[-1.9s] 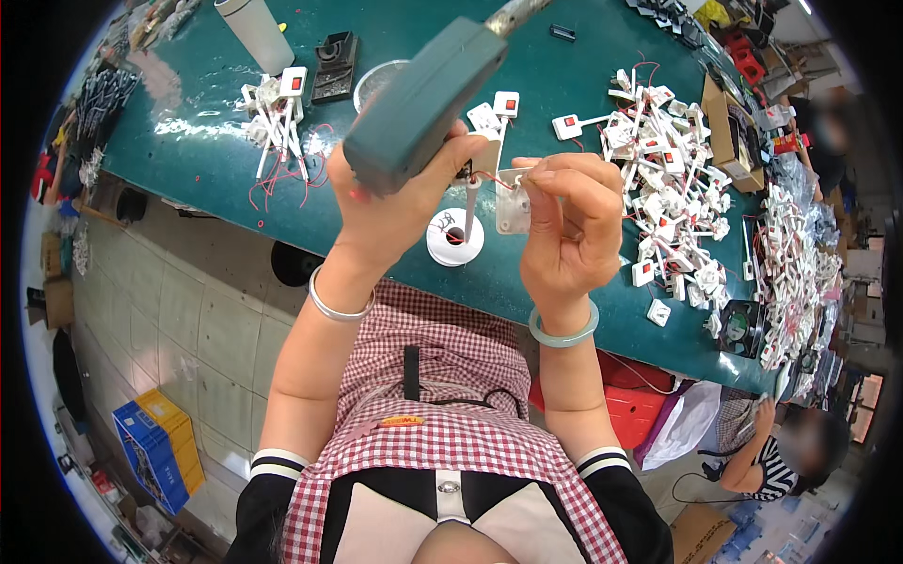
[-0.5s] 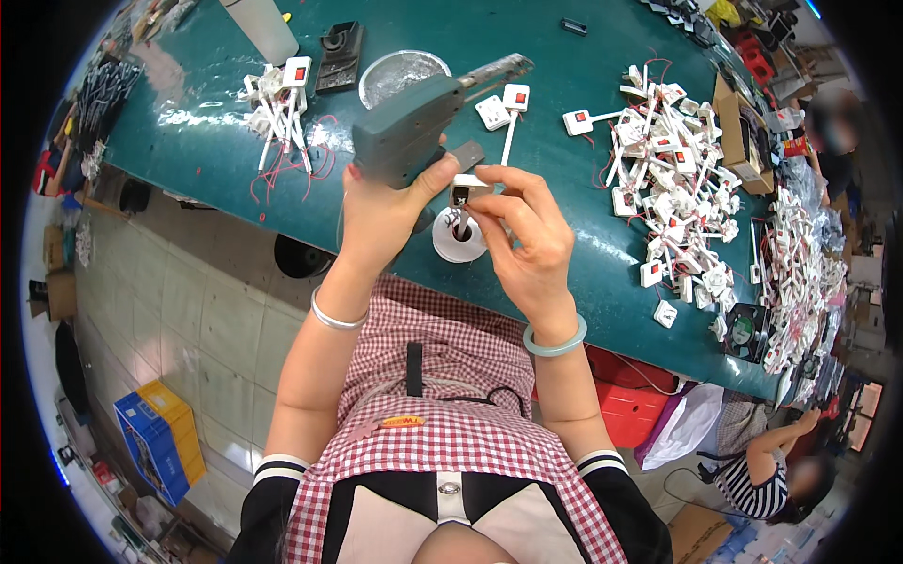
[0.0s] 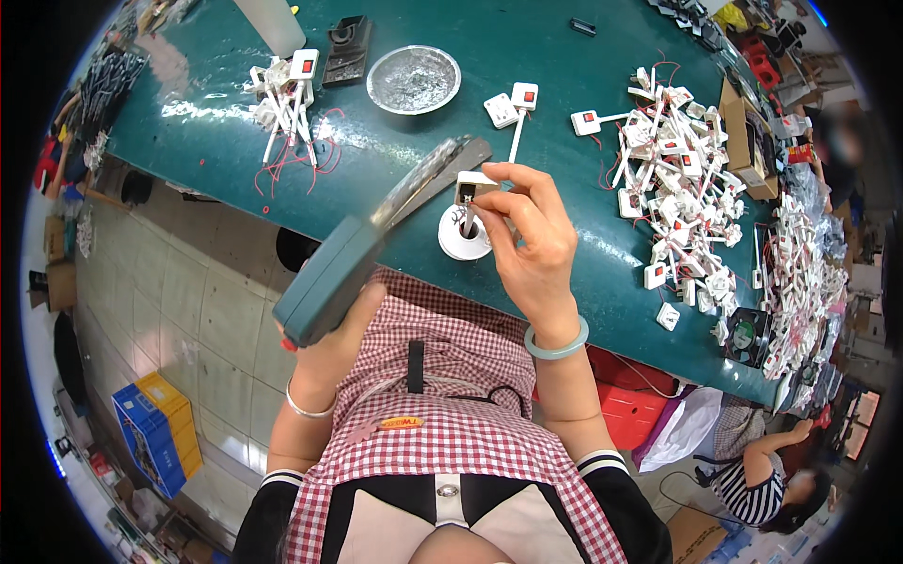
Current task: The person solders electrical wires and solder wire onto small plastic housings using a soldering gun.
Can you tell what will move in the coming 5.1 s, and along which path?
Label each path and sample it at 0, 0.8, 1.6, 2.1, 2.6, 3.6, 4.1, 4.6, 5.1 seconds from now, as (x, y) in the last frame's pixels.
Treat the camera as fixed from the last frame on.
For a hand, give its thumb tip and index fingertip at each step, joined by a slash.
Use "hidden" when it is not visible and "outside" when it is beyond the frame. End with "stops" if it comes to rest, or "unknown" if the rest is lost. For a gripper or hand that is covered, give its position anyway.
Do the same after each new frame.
dark green soldering gun: (343, 268) (349, 321) (347, 326) (356, 323) (343, 330) (334, 332) (326, 316) (338, 126) (329, 188)
left hand: (382, 286)/(364, 262) (372, 339)/(356, 320) (374, 336)/(359, 321) (375, 335)/(359, 324) (364, 342)/(349, 325) (363, 345)/(348, 323) (356, 330)/(339, 309) (354, 156)/(342, 141) (355, 216)/(338, 202)

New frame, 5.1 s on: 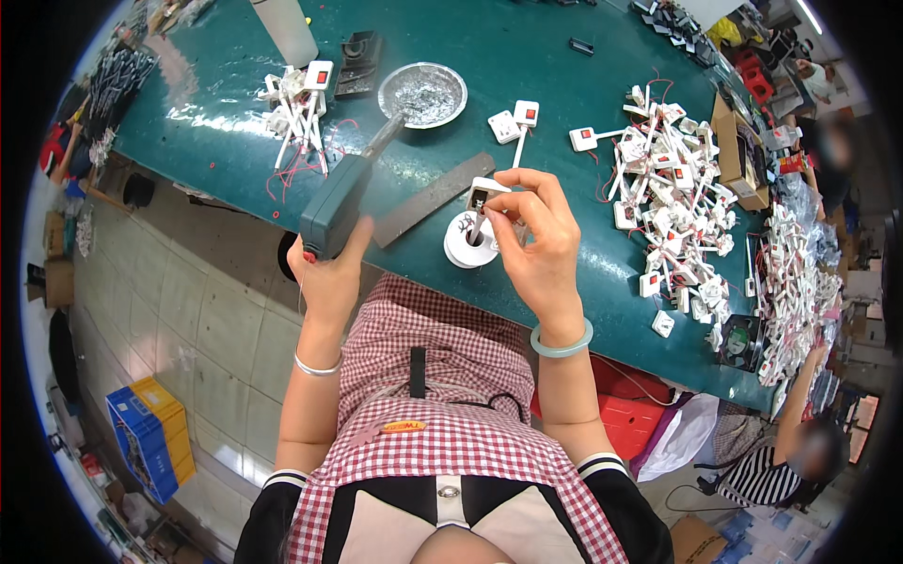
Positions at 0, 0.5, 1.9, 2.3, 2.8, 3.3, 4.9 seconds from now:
dark green soldering gun: (343, 195) (338, 259) (365, 318) (373, 315) (365, 318) (373, 313) (343, 315)
left hand: (367, 222)/(350, 208) (372, 280)/(355, 262) (384, 333)/(371, 320) (388, 328)/(373, 320) (382, 335)/(369, 322) (388, 329)/(371, 320) (367, 337)/(351, 314)

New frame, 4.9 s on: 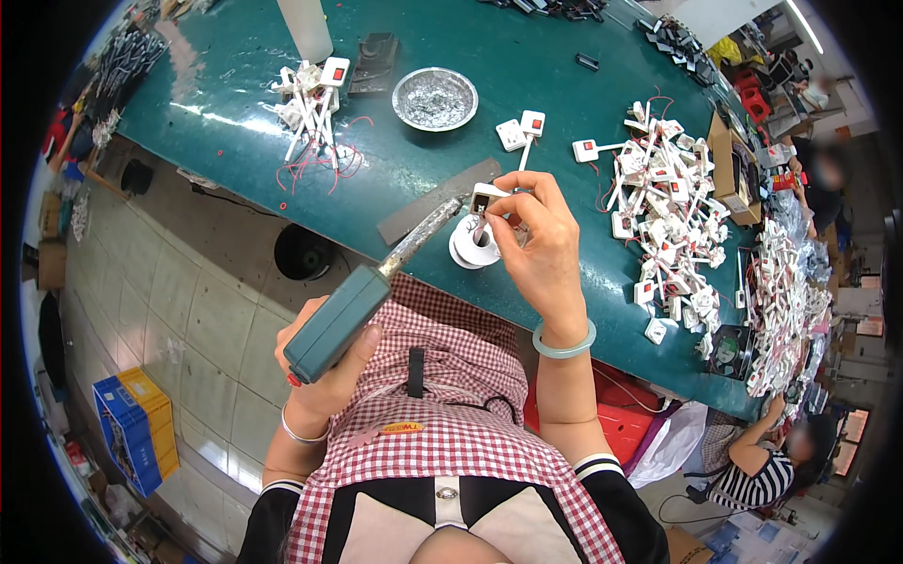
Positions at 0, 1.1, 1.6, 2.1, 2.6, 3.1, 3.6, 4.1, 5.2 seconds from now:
dark green soldering gun: (350, 307) (340, 300) (341, 277) (453, 153) (487, 148) (434, 156) (370, 240) (373, 287) (368, 291)
left hand: (373, 330)/(358, 307) (367, 324)/(352, 304) (374, 302)/(359, 277) (485, 193)/(468, 179) (507, 186)/(497, 168) (468, 192)/(454, 170) (406, 270)/(388, 240) (391, 308)/(378, 284) (384, 309)/(374, 290)

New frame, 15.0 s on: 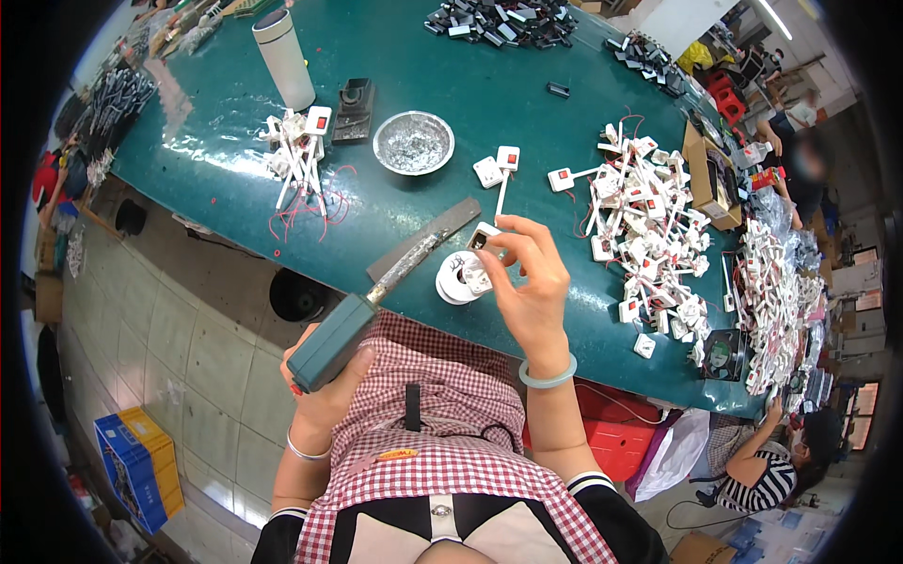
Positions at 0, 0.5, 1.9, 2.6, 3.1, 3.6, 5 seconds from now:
dark green soldering gun: (343, 331) (322, 326) (255, 316) (275, 312) (396, 264) (378, 272) (326, 289)
white switch housing with stem and wired back plate: (484, 240) (485, 244) (365, 179) stops
white switch housing with stem and red wires: (562, 179) (562, 179) (559, 170) (555, 214) (470, 296) (438, 308) (400, 318)
white square back plate: (488, 172) (488, 172) (488, 172) (488, 172) (488, 172) (488, 172) (489, 269)
left hand: (369, 351)/(353, 331) (351, 343)/(331, 321) (287, 329)/(270, 311) (313, 327)/(295, 305) (436, 294)/(419, 270) (413, 300)/(397, 274) (367, 317)/(346, 285)
right hand: (485, 256)/(495, 246) (498, 244)/(491, 230) (564, 182)/(564, 157) (582, 215)/(558, 206) (493, 278)/(475, 273) (519, 244)/(517, 229) (490, 225)/(472, 250)

